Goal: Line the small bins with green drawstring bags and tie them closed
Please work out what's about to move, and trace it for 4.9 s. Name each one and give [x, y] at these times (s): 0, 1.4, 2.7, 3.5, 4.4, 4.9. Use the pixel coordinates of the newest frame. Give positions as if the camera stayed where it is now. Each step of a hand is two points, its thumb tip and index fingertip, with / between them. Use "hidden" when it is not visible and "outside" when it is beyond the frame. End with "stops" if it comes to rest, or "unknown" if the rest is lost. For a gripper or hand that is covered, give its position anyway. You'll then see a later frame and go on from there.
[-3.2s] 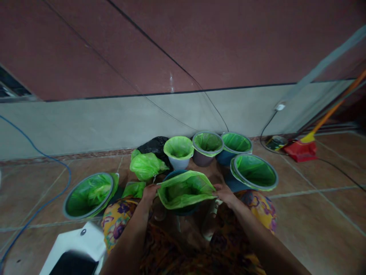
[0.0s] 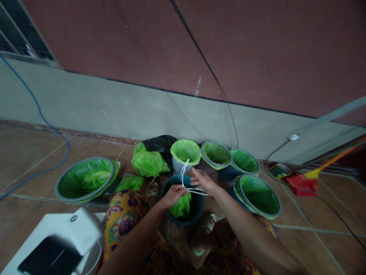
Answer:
left hand: [188, 188]/[187, 197] [184, 196]/[188, 200] [182, 192]/[183, 190] [184, 185]/[183, 188] [189, 190]/[186, 198] [186, 198]/[187, 198]
right hand: [191, 171]/[190, 174] [186, 196]/[185, 198] [197, 189]/[196, 190] [197, 198]/[194, 199] [191, 196]/[189, 199] [196, 204]/[193, 207]

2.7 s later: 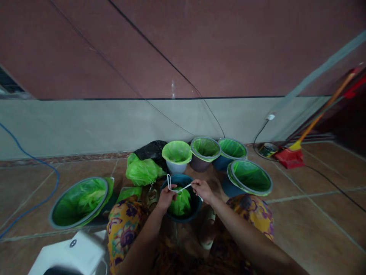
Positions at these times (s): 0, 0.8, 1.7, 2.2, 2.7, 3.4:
left hand: [177, 191]/[178, 189] [177, 184]/[178, 187] [183, 188]/[182, 196] [182, 196]/[183, 195] [179, 194]/[182, 192] [178, 193]/[178, 195]
right hand: [191, 185]/[191, 186] [192, 193]/[189, 195] [186, 192]/[185, 196] [193, 200]/[191, 203] [181, 192]/[177, 197] [189, 188]/[186, 190]

